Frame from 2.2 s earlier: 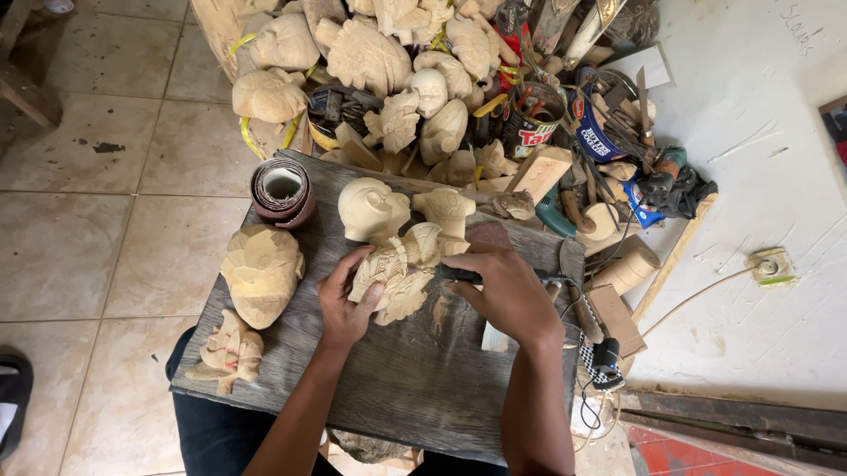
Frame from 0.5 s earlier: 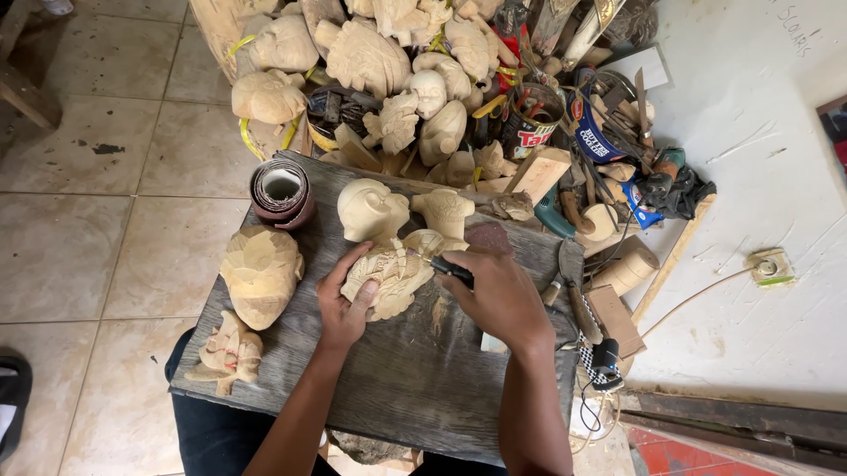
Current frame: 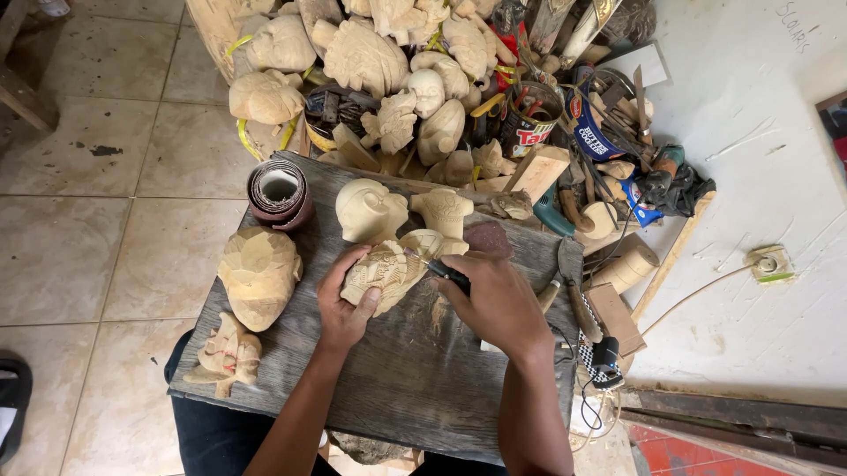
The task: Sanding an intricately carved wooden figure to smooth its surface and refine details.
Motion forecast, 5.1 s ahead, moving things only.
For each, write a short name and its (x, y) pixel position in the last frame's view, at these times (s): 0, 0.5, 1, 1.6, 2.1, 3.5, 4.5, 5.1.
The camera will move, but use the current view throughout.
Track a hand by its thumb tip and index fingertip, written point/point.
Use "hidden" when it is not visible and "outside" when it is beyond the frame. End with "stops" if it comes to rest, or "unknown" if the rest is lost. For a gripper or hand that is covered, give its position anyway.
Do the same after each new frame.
black rotary sanding tool: (447, 272) (446, 286) (444, 280) (429, 296) (427, 297) (434, 286) (431, 286) (425, 291)
left hand: (377, 289)/(367, 252) (373, 281)/(364, 254) (345, 270)/(363, 252) (349, 266)/(368, 253) (350, 266)/(370, 256) (356, 267)/(369, 257) stops
right hand: (438, 286)/(440, 266) (436, 295)/(436, 287) (431, 285)/(430, 279) (420, 307)/(422, 305) (418, 314)/(419, 304) (422, 302)/(435, 310) (418, 294)/(433, 308) (411, 297)/(417, 308)

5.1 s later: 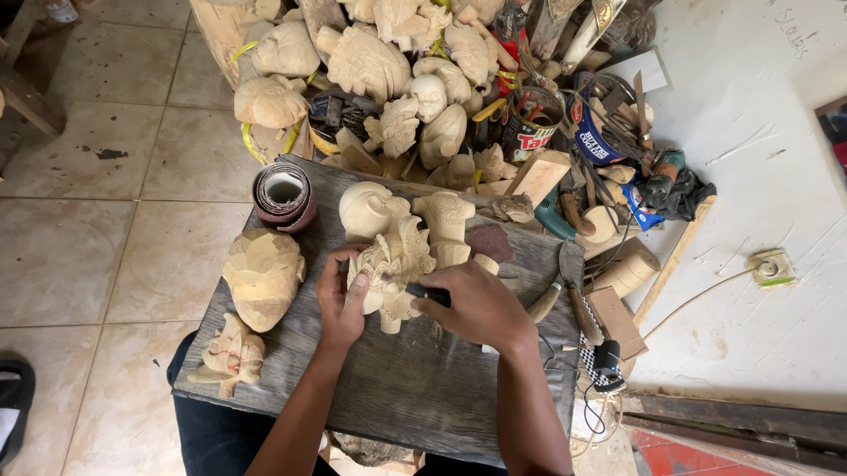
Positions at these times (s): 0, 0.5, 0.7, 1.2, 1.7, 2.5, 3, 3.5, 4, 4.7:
black rotary sanding tool: (426, 292) (422, 291) (427, 275) (426, 286) (432, 272) (431, 278) (429, 271) (432, 276) (425, 277) (420, 284)
right hand: (413, 298)/(419, 309) (413, 298)/(406, 288) (419, 293)/(407, 278) (420, 294)/(407, 278) (419, 280)/(418, 263) (421, 290)/(421, 272) (417, 280)/(419, 264) (420, 283)/(420, 267) (416, 285)/(415, 269) (413, 294)/(422, 300)

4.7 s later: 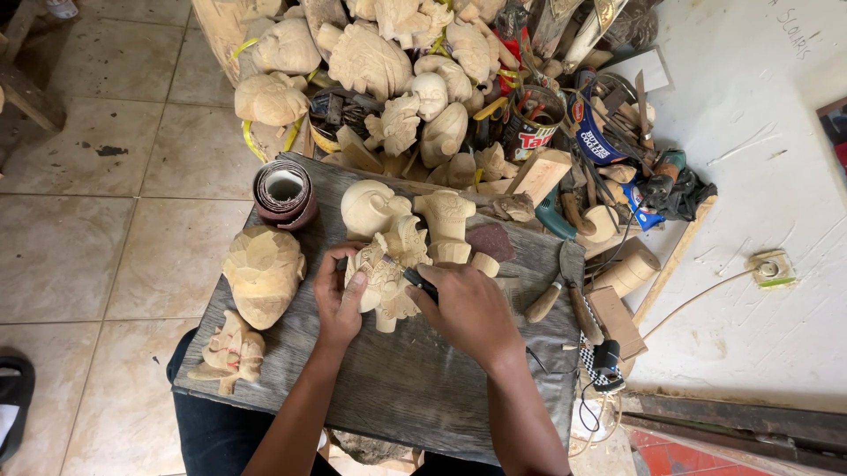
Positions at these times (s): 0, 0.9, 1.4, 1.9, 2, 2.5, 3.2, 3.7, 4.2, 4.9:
black rotary sanding tool: (421, 283) (417, 281) (425, 268) (418, 280) (417, 280) (415, 287) (415, 287) (414, 300) (417, 291) (416, 284)
right hand: (413, 292)/(422, 299) (407, 291)/(420, 300) (413, 278)/(422, 274) (409, 291)/(419, 296) (407, 289)/(420, 301) (408, 293)/(421, 307) (410, 300)/(422, 314) (408, 305)/(420, 321) (407, 303)/(420, 318) (408, 299)/(423, 313)

